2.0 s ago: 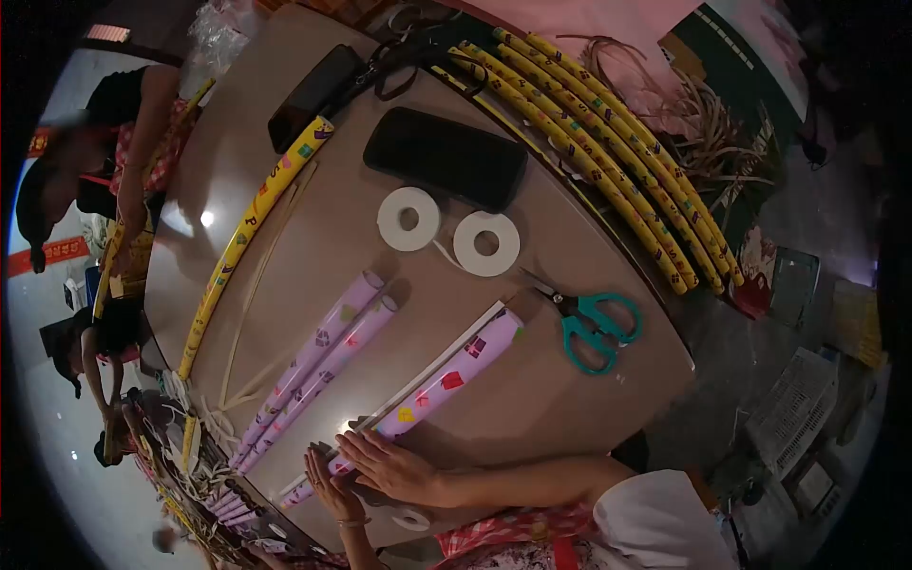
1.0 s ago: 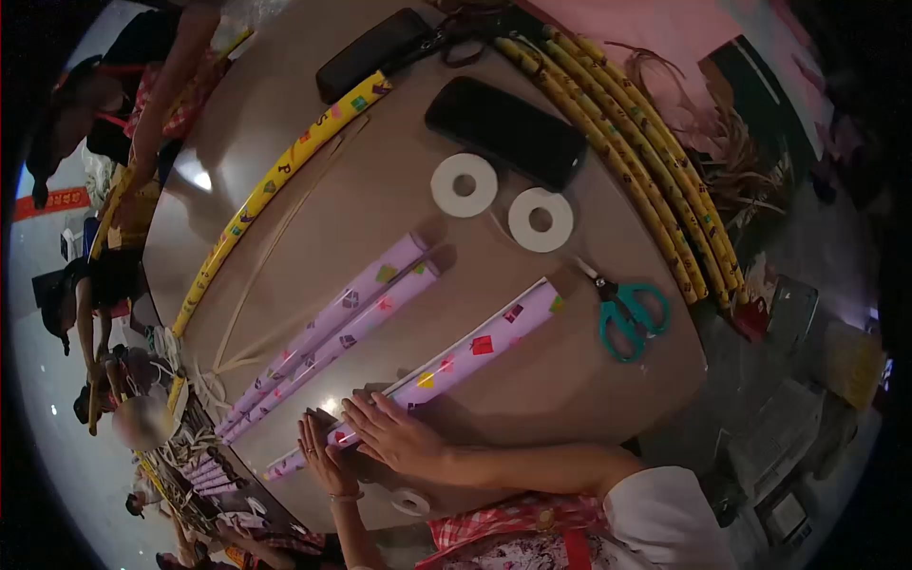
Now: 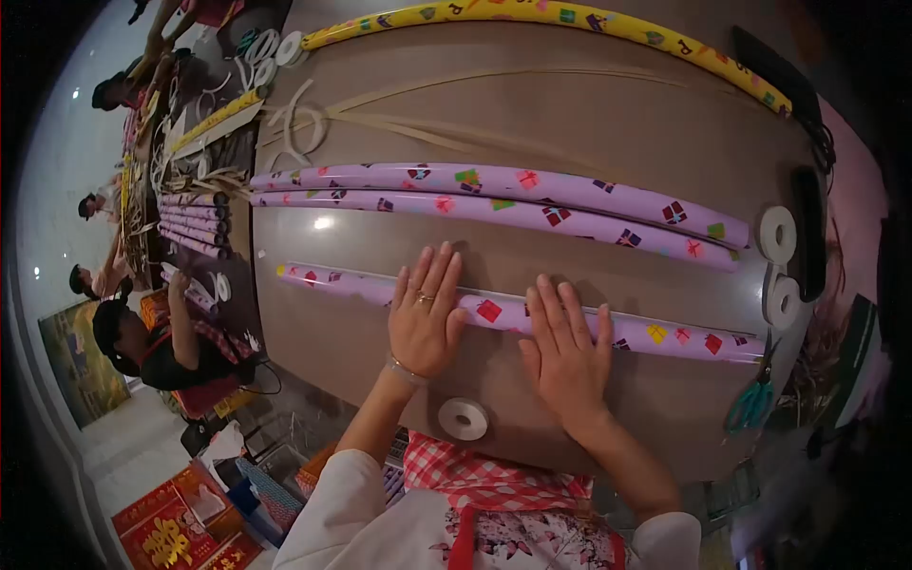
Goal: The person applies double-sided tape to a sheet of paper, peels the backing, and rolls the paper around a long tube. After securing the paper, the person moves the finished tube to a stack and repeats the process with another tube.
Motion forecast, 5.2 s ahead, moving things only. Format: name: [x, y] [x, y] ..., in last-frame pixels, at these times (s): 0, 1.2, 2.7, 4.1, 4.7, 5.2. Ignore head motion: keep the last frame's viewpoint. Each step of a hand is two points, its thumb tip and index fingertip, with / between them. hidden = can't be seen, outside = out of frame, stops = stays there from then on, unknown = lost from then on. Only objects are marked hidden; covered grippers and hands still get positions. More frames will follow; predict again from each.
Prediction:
purple patterned paper-wrapped tube: [510, 313] [449, 302] [479, 313] [559, 325] [576, 322] [558, 323]
left hand: [465, 308]/[452, 255] [460, 301]/[449, 249] [459, 297]/[451, 250] [462, 289]/[463, 247] stops
right hand: [523, 341]/[535, 293] [533, 327]/[539, 281] [512, 345]/[504, 309] [772, 376]/[781, 355] [606, 359]/[637, 314] [737, 364]/[758, 336]

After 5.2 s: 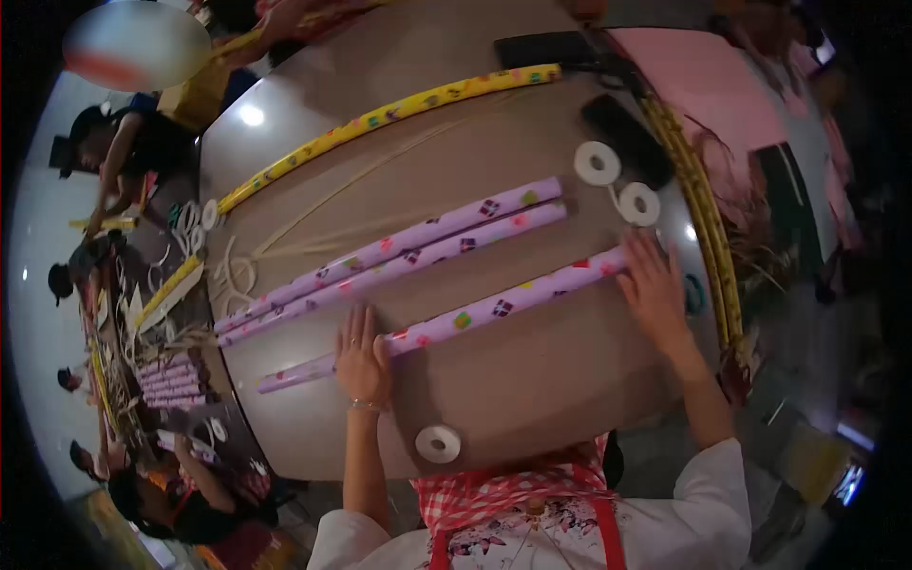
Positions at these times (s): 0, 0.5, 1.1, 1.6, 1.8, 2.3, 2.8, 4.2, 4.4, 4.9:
purple patterned paper-wrapped tube: [449, 325] [396, 342] [374, 348] [364, 354] [361, 354] [359, 359] [368, 353] [342, 347] [349, 346] [361, 354]
left hand: [378, 336]/[366, 308] [377, 336]/[357, 307] [357, 351]/[325, 319] [288, 367]/[266, 349] [261, 372]/[244, 359] [267, 386]/[241, 375] [283, 372]/[267, 356] [271, 371]/[253, 362] [303, 394]/[287, 381] [338, 367]/[356, 351]
right hand: [623, 273]/[624, 242] [510, 319]/[498, 284] [507, 318]/[495, 286] [511, 315]/[499, 283] [511, 314]/[501, 282] [514, 312]/[502, 280] [506, 315]/[492, 283] [496, 303]/[465, 278] [494, 299]/[463, 275] [499, 358]/[499, 327]

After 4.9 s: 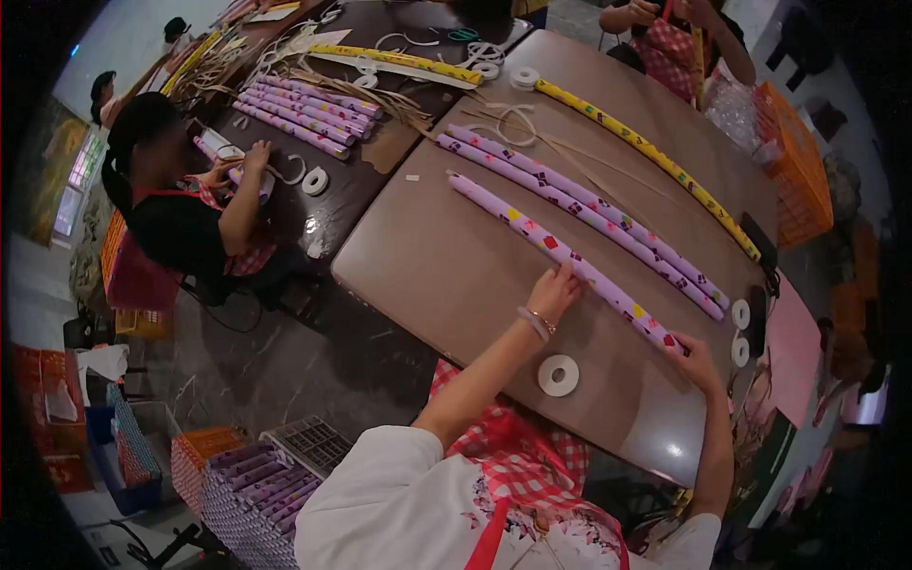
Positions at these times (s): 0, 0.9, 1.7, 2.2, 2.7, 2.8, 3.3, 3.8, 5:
purple patterned paper-wrapped tube: [581, 269] [604, 314] [608, 325] [604, 325] [613, 331] [615, 332] [617, 337] [622, 342] [590, 311]
left hand: [564, 259]/[574, 264] [561, 267]/[556, 277] [560, 271]/[550, 284] [550, 274]/[540, 280] [550, 270]/[548, 278] [553, 270]/[549, 282] [543, 265]/[546, 273] [541, 265]/[542, 265] [560, 271]/[553, 280]
right hand: [666, 349]/[667, 336] [658, 386]/[662, 345] [635, 386]/[657, 362] [609, 364]/[638, 341] [647, 419]/[681, 409] [647, 397]/[680, 385] [665, 417]/[691, 405] [671, 409]/[694, 398] [625, 365]/[655, 350]

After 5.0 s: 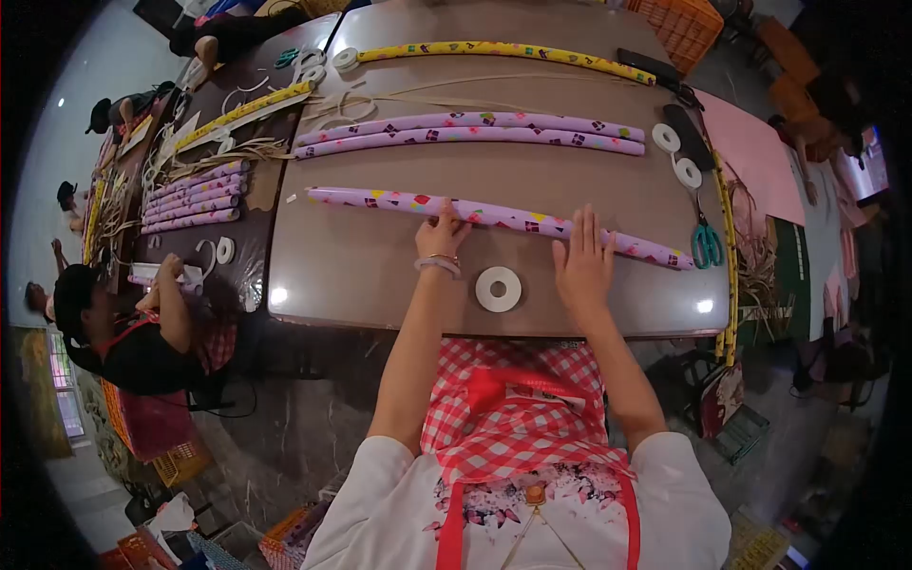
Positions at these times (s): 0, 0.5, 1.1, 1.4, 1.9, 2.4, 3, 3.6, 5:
purple patterned paper-wrapped tube: [492, 215] [494, 215] [498, 215] [500, 215] [499, 219] [491, 234] [498, 248] [514, 253] [515, 258]
left hand: [444, 197]/[448, 209] [443, 196]/[448, 209] [443, 196]/[449, 210] [446, 197]/[449, 210] [431, 203]/[454, 209] [496, 223]/[507, 230] [458, 240]/[457, 241] [368, 243]/[379, 239] [463, 226]/[455, 216]
right hand: [557, 246]/[580, 213] [475, 253]/[503, 217] [588, 274]/[600, 238] [566, 250]/[578, 215] [549, 246]/[541, 210] [562, 267]/[556, 233] [589, 288]/[587, 259] [628, 308]/[633, 281] [631, 321]/[643, 288]

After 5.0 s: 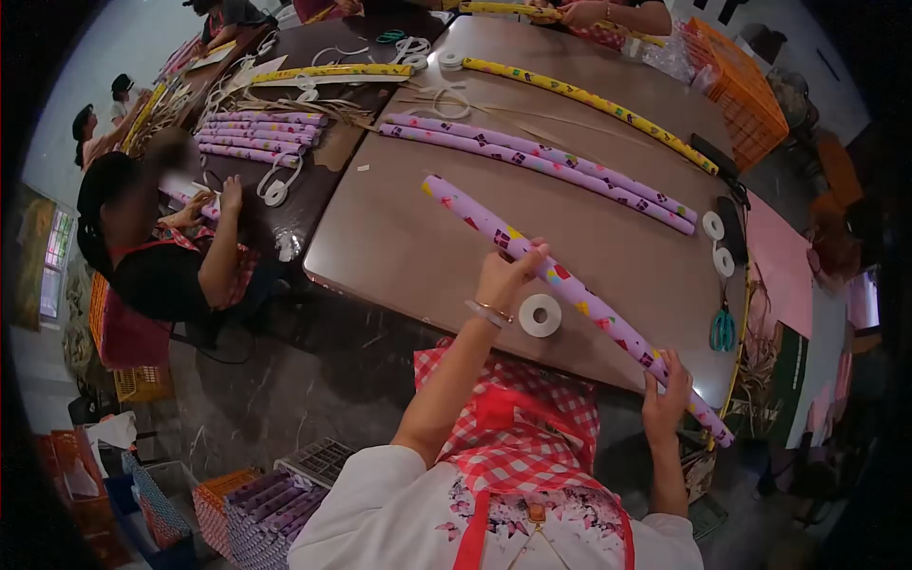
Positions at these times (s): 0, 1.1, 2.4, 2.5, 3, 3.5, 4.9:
purple patterned paper-wrapped tube: [573, 291] [549, 287] [588, 296] [549, 286] [579, 293] [570, 291] [563, 287]
left hand: [541, 248]/[530, 237] [403, 225]/[448, 212] [378, 242]/[396, 243] stops
right hand: [651, 375]/[670, 348] [651, 366]/[673, 337] [686, 346]/[701, 326] [701, 349]/[712, 335] [695, 313]/[712, 316] [708, 318]/[712, 312] [710, 317]/[712, 312]

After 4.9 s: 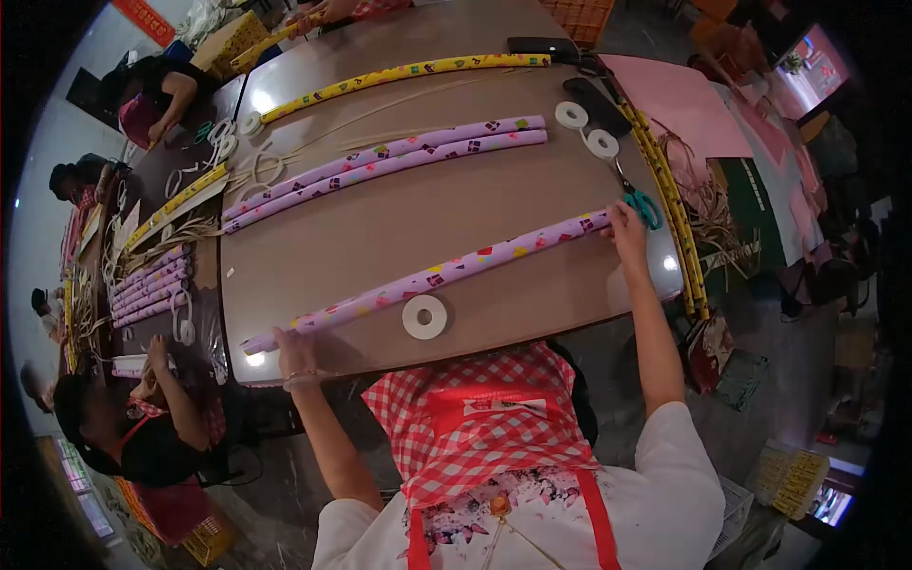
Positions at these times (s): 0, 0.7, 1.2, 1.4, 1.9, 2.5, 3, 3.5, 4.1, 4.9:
purple patterned paper-wrapped tube: [432, 276] [405, 288] [391, 293] [379, 298] [360, 306] [356, 307] [345, 312] [336, 314] [355, 307] [322, 288]
left hand: [270, 327]/[287, 320] [272, 328]/[287, 320] [275, 327]/[290, 321] [275, 328]/[289, 321] [267, 341]/[288, 322] [268, 341]/[290, 323] [271, 341]/[288, 323] [274, 339]/[290, 320] [270, 342]/[288, 323] [226, 377]/[234, 371]
right hand: [611, 210]/[614, 202] [576, 237]/[578, 213] [473, 290]/[471, 258] [413, 312]/[404, 287] [339, 340]/[330, 307] [313, 369]/[292, 350] [313, 348]/[300, 316] [299, 350]/[279, 326] [400, 310]/[377, 269] [436, 262]/[410, 240]

